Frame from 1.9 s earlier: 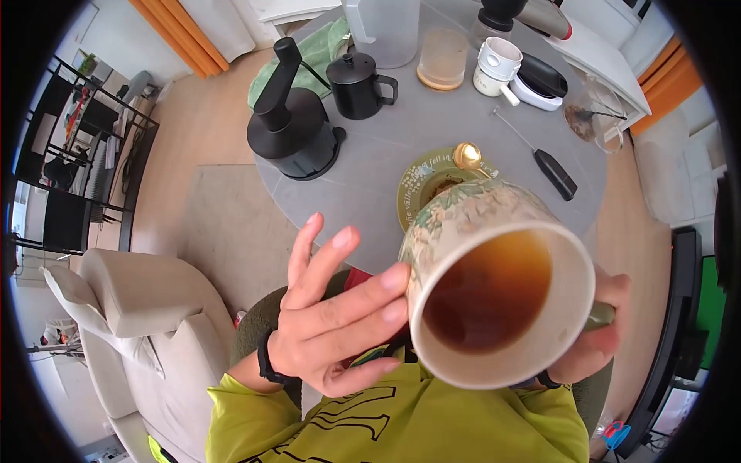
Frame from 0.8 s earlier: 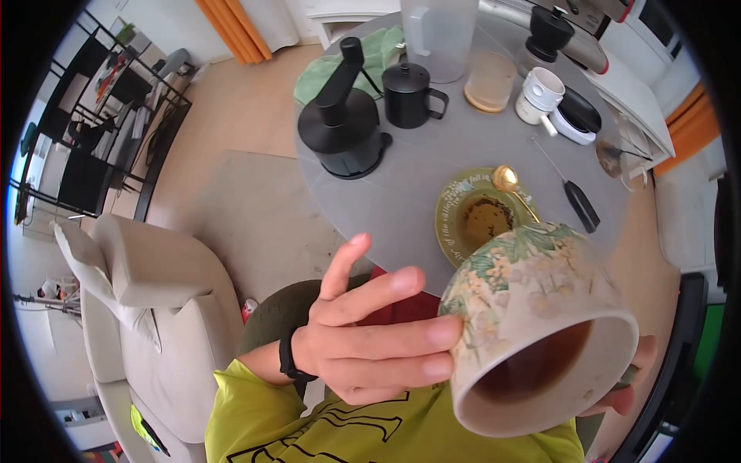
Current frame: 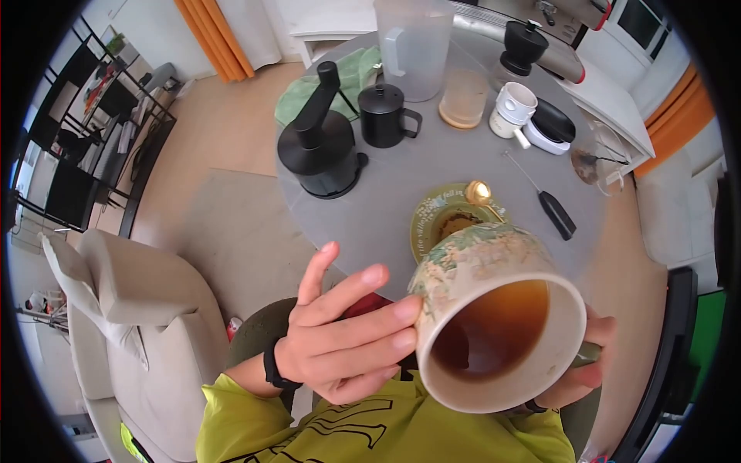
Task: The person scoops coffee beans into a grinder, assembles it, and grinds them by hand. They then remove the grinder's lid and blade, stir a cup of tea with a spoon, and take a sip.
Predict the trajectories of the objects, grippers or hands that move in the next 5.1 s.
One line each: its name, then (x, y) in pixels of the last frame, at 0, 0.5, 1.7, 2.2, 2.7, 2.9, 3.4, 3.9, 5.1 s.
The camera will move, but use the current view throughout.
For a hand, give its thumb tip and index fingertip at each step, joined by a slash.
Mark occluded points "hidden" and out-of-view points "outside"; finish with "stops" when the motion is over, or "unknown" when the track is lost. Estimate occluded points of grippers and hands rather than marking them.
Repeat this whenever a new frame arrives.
floral ceramic cup: (496, 316) (487, 316) (495, 288) (497, 276) (496, 279) (494, 279) (496, 285) (493, 290) (499, 229)
left hand: (382, 357)/(412, 329) (377, 355)/(399, 317) (395, 331)/(422, 281) unknown
right hand: (580, 372)/(561, 339) (566, 398)/(547, 331) (578, 332)/(545, 311) (582, 323)/(545, 303) (586, 322)/(544, 307) (583, 325)/(542, 307) (581, 335)/(547, 310) (572, 341)/(547, 312) (570, 255)/(542, 275)

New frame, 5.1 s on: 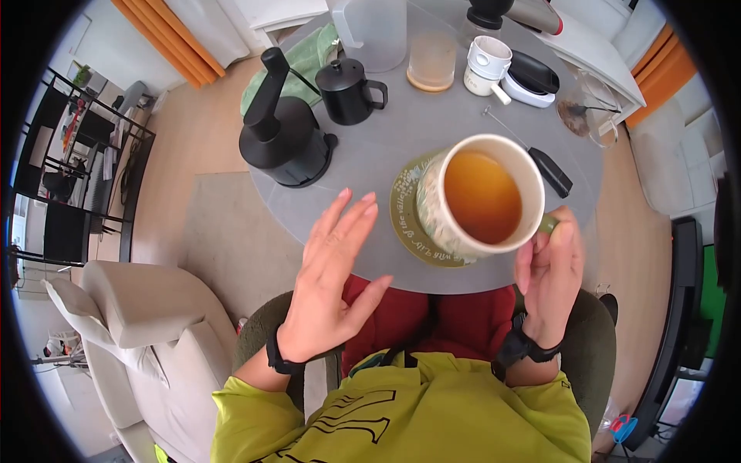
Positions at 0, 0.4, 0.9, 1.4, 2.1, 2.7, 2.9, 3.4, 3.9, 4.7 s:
floral ceramic cup: (480, 197) (468, 195) (454, 201) stops
gold spoon: (475, 169) (475, 169) (475, 169) (475, 169) (490, 203) (496, 200) (512, 169) (498, 209) (503, 196) (493, 188)
left hand: (382, 280)/(376, 208) (378, 279)/(390, 229) (382, 276)/(391, 237) (383, 275)/(393, 238) (383, 279)/(399, 241) unknown
right hand: (567, 218)/(537, 243) (536, 213)/(519, 239) (510, 215)/(498, 238) (506, 214)/(493, 237) (506, 229)/(504, 223) (515, 220)/(510, 204) (541, 208)/(534, 193) (554, 218)/(543, 211) (563, 213)/(551, 205) (526, 206)/(518, 201)

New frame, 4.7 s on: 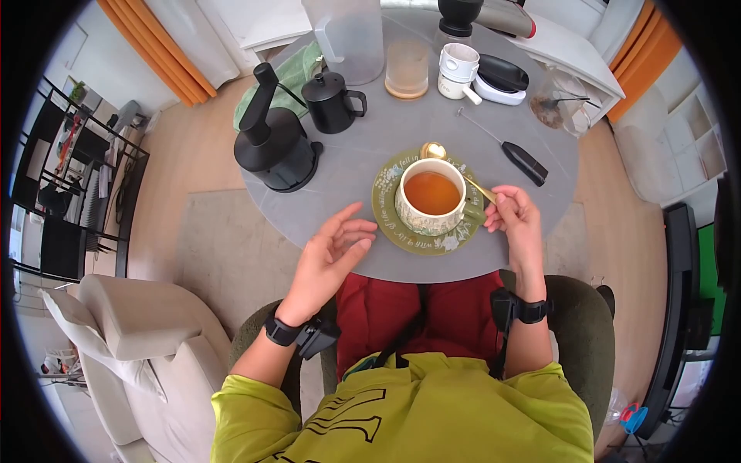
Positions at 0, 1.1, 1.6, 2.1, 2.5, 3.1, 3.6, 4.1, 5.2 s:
floral ceramic cup: (431, 197) (431, 152) (428, 125) stops
green saucer: (409, 228) (420, 188) (419, 159) (387, 128) stops
gold spoon: (468, 179) (464, 147) (460, 122) (473, 137) (473, 137) (473, 137) (473, 137) (473, 137) hidden
black hand-crank coffee grinder: (276, 146) (276, 146) (276, 146) (276, 146) (276, 146) (273, 146) (299, 162) (406, 204) (410, 216)
left hand: (366, 244)/(363, 205) (384, 183)/(377, 165) (385, 144)/(378, 138) (386, 154)/(366, 141) (285, 185)/(223, 171) (302, 160)/(234, 145) (324, 189)/(254, 152) (413, 257)/(374, 162) (412, 258)/(386, 171)
right hand: (501, 193)/(494, 190) (504, 157)/(492, 151) (497, 129)/(485, 130) (497, 134)/(487, 132) (519, 178)/(517, 161) (545, 221)/(545, 196) (546, 231)/(546, 206) (530, 246)/(533, 217) (471, 185)/(468, 161)

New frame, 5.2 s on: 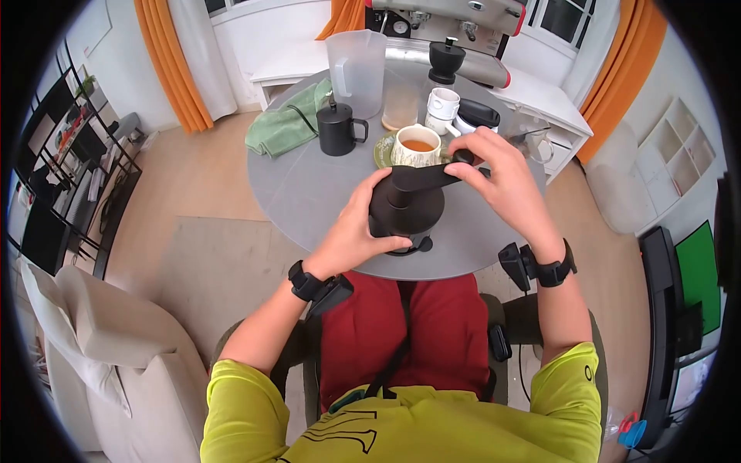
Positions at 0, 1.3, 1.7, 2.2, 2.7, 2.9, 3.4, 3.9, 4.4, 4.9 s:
right hand: (456, 168)/(453, 151) (460, 167)/(447, 148) (462, 165)/(459, 146) (462, 171)/(449, 144) (467, 171)/(452, 153) (465, 172)/(457, 151) (470, 162)/(455, 144) (466, 165)/(445, 142) stops

